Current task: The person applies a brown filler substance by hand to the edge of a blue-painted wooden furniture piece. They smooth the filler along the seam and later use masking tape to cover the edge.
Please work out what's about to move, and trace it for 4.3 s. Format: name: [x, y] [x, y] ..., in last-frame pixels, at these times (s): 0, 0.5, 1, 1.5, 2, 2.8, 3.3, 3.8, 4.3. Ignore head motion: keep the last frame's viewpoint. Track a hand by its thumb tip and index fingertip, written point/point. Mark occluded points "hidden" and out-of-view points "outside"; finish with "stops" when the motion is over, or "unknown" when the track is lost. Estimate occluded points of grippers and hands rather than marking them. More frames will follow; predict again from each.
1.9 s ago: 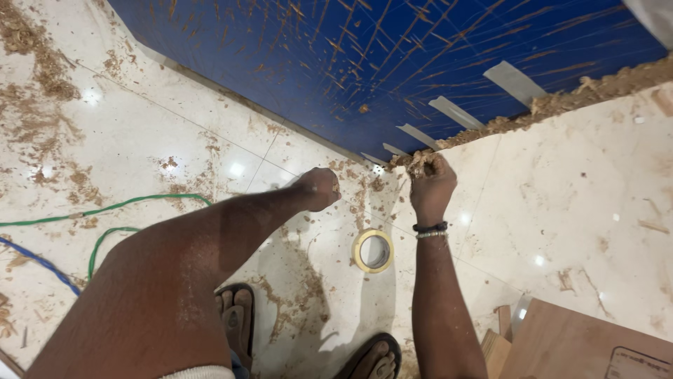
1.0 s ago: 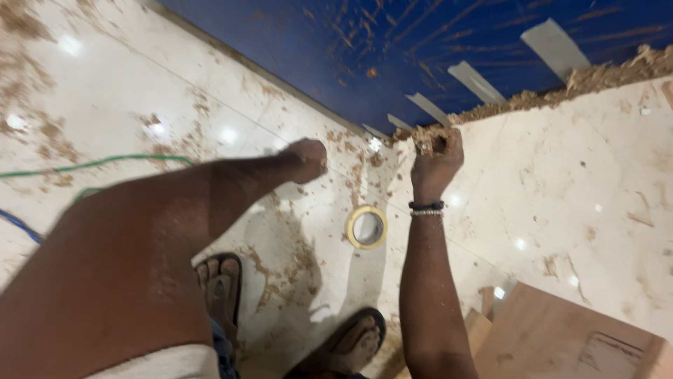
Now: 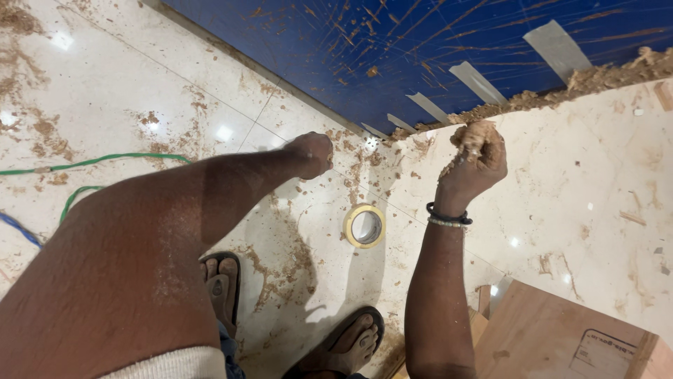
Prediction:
lump of brown wood filler: [475, 140] [437, 122] [459, 121] [407, 136] [411, 135] [430, 128] [470, 117] [536, 98] outside
left hand: [332, 167]/[321, 158] [318, 160]/[308, 150] [318, 160]/[306, 152] [317, 164]/[307, 155] [314, 162]/[306, 152] [312, 164]/[304, 158] [321, 167]/[310, 157] [318, 173]/[309, 162] [323, 172]/[313, 159]
right hand: [475, 127]/[474, 122] [436, 125]/[445, 111] [461, 114]/[468, 106] [406, 146]/[406, 125] [408, 134]/[414, 120] [432, 130]/[430, 114] [468, 111]/[469, 110] [541, 88]/[545, 87] [660, 34]/outside

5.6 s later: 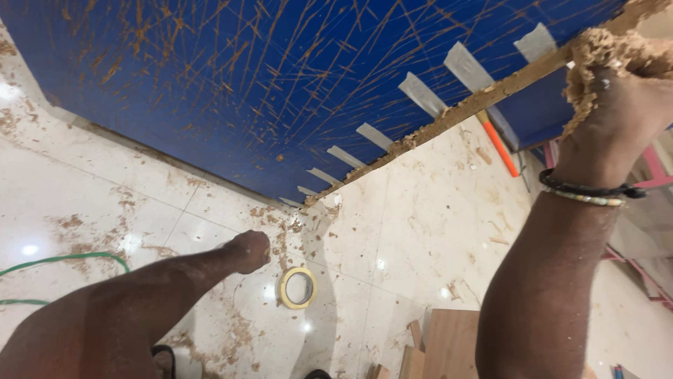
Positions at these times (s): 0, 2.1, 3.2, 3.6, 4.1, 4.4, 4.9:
lump of brown wood filler: [620, 55] [564, 154] [313, 204] [310, 199] [323, 199] [330, 196] [350, 189]
left hand: [270, 259]/[263, 253] [258, 249]/[249, 249] [253, 234]/[247, 232] [249, 234]/[242, 229] [248, 238]/[242, 231] [249, 239]/[243, 234] [252, 244]/[245, 241]
right hand: [586, 42]/[600, 39] [581, 133]/[574, 141] [313, 207]/[318, 191] [314, 204]/[313, 193] [320, 199]/[328, 193] [328, 195]/[333, 193] [348, 187]/[352, 185]

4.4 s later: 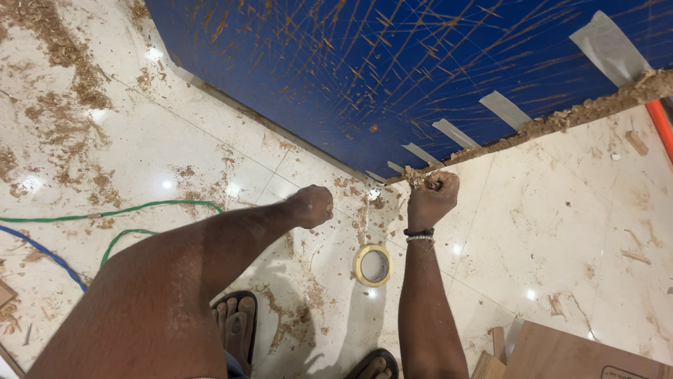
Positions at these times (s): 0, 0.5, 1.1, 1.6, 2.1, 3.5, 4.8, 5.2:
lump of brown wood filler: [429, 181] [458, 178] [479, 169] [509, 159] [556, 149] outside outside [415, 222]
left hand: [332, 216]/[326, 209] [335, 223]/[328, 218] [334, 222]/[326, 218] [339, 219]/[333, 214] [341, 218]/[334, 209] [357, 233]/[353, 223] [354, 219]/[350, 216] [347, 205]/[340, 200]
right hand: [426, 180]/[434, 178] [455, 174]/[462, 173] [470, 171]/[484, 166] [499, 151]/[514, 152] [539, 142]/[565, 138] outside outside [426, 201]/[418, 206]

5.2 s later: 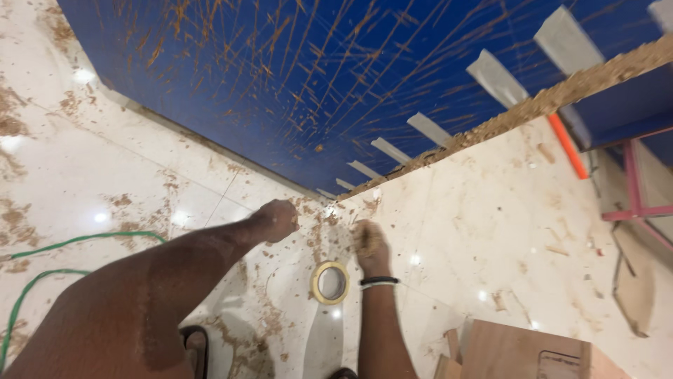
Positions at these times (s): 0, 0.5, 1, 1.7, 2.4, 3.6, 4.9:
lump of brown wood filler: [366, 238] [331, 227] [330, 214] [327, 214] [339, 207] [341, 209] [329, 219]
left hand: [298, 227]/[291, 223] [297, 232]/[291, 222] [290, 230]/[283, 224] [284, 234]/[278, 232] [284, 231]/[277, 224] [283, 229]/[276, 226] [280, 239]/[273, 235]
right hand: [375, 217]/[367, 222] [335, 209]/[328, 202] [332, 205]/[323, 198] [335, 213]/[331, 207] [342, 214]/[340, 198] [344, 220]/[340, 203] [336, 209]/[326, 203]

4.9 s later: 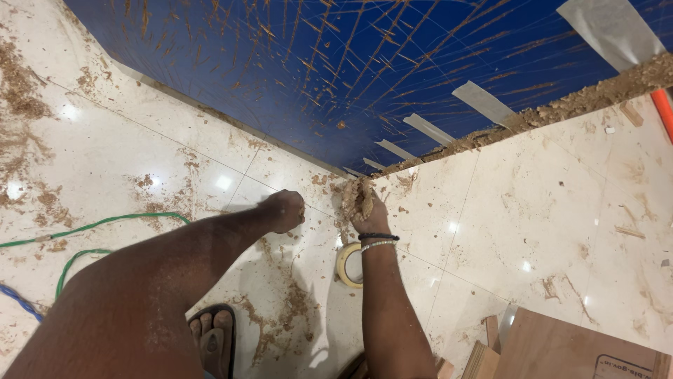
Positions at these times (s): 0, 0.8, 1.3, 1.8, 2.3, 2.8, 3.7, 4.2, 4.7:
lump of brown wood filler: [359, 199] [373, 202] [368, 208] [390, 195] [385, 212] [400, 201] [394, 194] [418, 194] [512, 231]
right hand: [366, 188]/[355, 182] [376, 184]/[368, 178] [374, 188]/[366, 183] [387, 179]/[385, 177] [379, 190]/[372, 183] [393, 186]/[391, 182] [396, 177]/[386, 175] [422, 174]/[413, 174] [528, 205]/[493, 176]

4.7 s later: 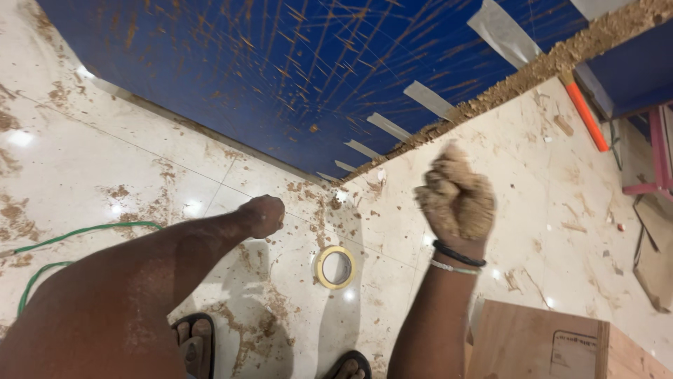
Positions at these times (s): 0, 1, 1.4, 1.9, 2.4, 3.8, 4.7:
lump of brown wood filler: [464, 202] [477, 200] [453, 174] [489, 191] [487, 190] [501, 126] outside
left hand: [282, 227]/[276, 221] [280, 226]/[272, 222] [283, 231]/[275, 228] [289, 227]/[282, 225] [286, 228]/[276, 225] [282, 229]/[274, 226] [298, 222]/[291, 217]
right hand: [473, 179]/[445, 157] [463, 162]/[454, 155] [448, 148]/[443, 151] [481, 148]/[455, 145] [486, 144]/[460, 139] [455, 107]/[504, 104] outside

